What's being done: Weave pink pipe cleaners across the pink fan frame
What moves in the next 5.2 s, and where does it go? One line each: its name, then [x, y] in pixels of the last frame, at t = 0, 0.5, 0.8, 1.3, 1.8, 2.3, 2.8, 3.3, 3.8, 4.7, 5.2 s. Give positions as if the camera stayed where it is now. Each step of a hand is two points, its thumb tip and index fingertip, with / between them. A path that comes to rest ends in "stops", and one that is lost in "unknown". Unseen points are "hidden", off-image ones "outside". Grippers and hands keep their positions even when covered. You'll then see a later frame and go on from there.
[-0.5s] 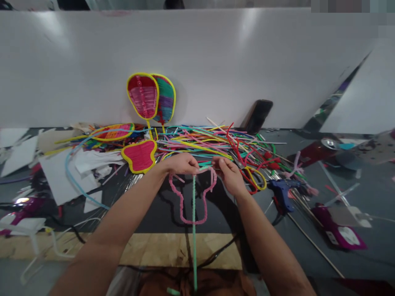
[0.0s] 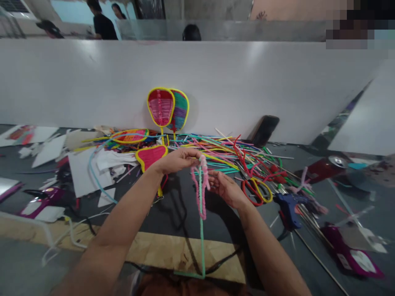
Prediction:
pink fan frame with green handle: [201, 191] [187, 195] [189, 190] [189, 197] [181, 203] [176, 205] [178, 206] [181, 203] [180, 203] [178, 206] [181, 208]
red and yellow scissors: [254, 187] [254, 187] [254, 187] [254, 187] [254, 187] [254, 187] [254, 187] [251, 188] [255, 185] [224, 221] [222, 218]
left hand: [202, 163]/[203, 165] [193, 168]/[199, 166] [175, 160]/[185, 165] [173, 158]/[181, 158] [199, 175]/[202, 179] [193, 176]/[195, 181] [194, 179]/[194, 185] [197, 170]/[198, 175] [159, 178]/[164, 175] [193, 176]/[192, 180] [201, 177]/[201, 179]
right hand: [218, 171]/[210, 173] [206, 184]/[204, 182] [209, 180]/[206, 178] [208, 177]/[202, 182] [199, 185]/[197, 185] [196, 190]/[199, 181] [200, 185]/[198, 182] [252, 186]/[252, 180] [255, 187]/[256, 176] [217, 220]/[215, 222] [212, 214]/[212, 212]

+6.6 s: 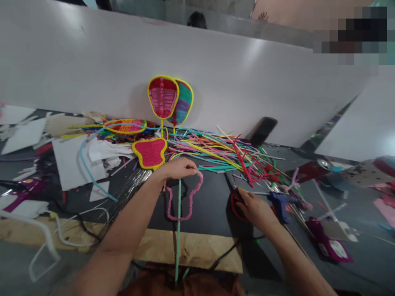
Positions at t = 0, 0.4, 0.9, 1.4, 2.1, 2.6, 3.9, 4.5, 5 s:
pink fan frame with green handle: [180, 197] [179, 198] [178, 199] [179, 199] [181, 194] [195, 188] [201, 202] [184, 193] [192, 199]
left hand: [198, 172]/[197, 174] [195, 169]/[194, 173] [194, 170]/[195, 174] [199, 170]/[198, 175] [198, 162]/[198, 163] [184, 160]/[183, 163] [198, 170]/[192, 175] [175, 159]/[171, 163] [188, 169]/[186, 171]
right hand: [241, 201]/[239, 190] [197, 179]/[203, 169] [198, 176]/[197, 176] [204, 174]/[204, 177] [203, 173]/[202, 174] [216, 168]/[213, 167] [201, 173]/[196, 170] [212, 173]/[206, 175] [205, 173]/[202, 178]

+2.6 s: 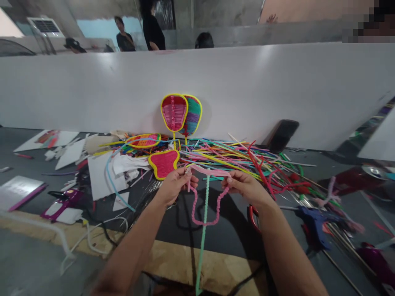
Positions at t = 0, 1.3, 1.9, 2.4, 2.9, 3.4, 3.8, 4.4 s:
pink fan frame with green handle: [206, 201] [213, 216] [195, 206] [204, 213] [206, 216] [212, 214] stops
left hand: [194, 172]/[194, 174] [209, 181]/[204, 186] [185, 171]/[183, 174] [198, 180]/[197, 182] [202, 182]/[201, 185] [200, 183]/[197, 187] [199, 184]/[200, 185] [200, 188]/[202, 186]
right hand: [228, 179]/[226, 177] [212, 184]/[207, 182] [222, 184]/[217, 186] [216, 185]/[214, 189] [211, 187]/[208, 189] [217, 185]/[215, 189] [218, 185]/[218, 189] [219, 185]/[218, 189]

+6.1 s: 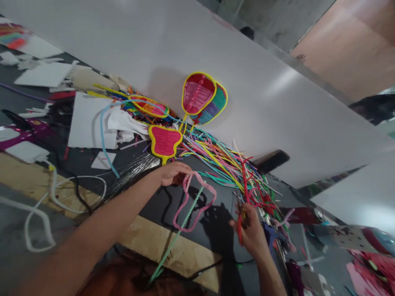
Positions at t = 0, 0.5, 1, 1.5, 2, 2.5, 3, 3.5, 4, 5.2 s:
pink fan frame with green handle: [193, 206] [192, 205] [191, 208] [191, 210] [191, 210] [193, 208] [198, 208] [211, 208] [211, 210] [211, 214]
red and yellow scissors: [241, 217] [216, 211] [210, 203] [209, 197] [210, 199] [235, 211] [251, 218] stops
left hand: [196, 174]/[191, 176] [195, 174]/[192, 175] [196, 174]/[195, 177] [192, 178]/[192, 175] [193, 178]/[193, 177] [197, 177]/[195, 180] [205, 178]/[199, 183] [212, 174]/[210, 172] [212, 175]/[211, 164] [214, 182]/[208, 170]
right hand: [232, 220]/[241, 206] [211, 213]/[215, 199] [206, 204]/[211, 188] [209, 198]/[208, 185] [208, 201]/[207, 187] [237, 213]/[239, 200] [206, 180]/[201, 172] [215, 178]/[209, 173] [209, 179]/[207, 174] [213, 184]/[210, 179]

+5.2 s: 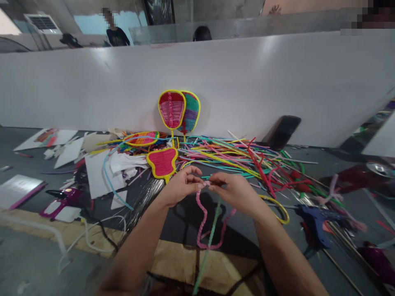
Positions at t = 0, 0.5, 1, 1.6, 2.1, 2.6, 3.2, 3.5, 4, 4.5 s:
pink fan frame with green handle: [215, 219] [214, 221] [198, 218] [187, 222] [193, 217] [176, 197] [204, 187] [208, 189] [206, 191] [205, 193]
left hand: [206, 186]/[200, 176] [205, 185]/[200, 172] [181, 185]/[182, 173] [166, 192]/[164, 181] [179, 204]/[185, 190] [173, 204]/[171, 198] [202, 189]/[200, 185] [207, 192]/[204, 189] stops
right hand: [210, 187]/[207, 183] [207, 186]/[202, 186] [222, 174]/[216, 167] [215, 197]/[208, 196] [220, 203]/[220, 208] [208, 229]/[206, 226] [274, 192]/[266, 191] [247, 161]/[242, 160] [236, 150]/[235, 152] [220, 148]/[217, 148]

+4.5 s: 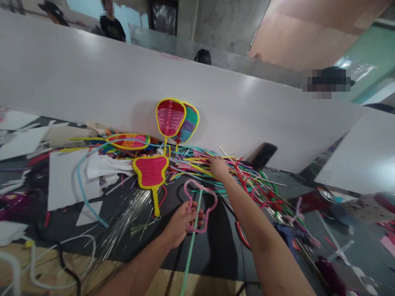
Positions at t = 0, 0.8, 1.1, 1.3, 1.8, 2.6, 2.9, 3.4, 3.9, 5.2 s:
pink fan frame with green handle: [198, 209] [198, 208] [197, 206] [196, 205] [196, 204] [196, 204] [196, 204] [196, 205] [198, 206] [207, 218]
light pink pipe cleaner: hidden hidden hidden hidden hidden hidden hidden hidden [256, 160] [227, 207]
right hand: [211, 163]/[209, 163] [229, 161]/[228, 165] unknown

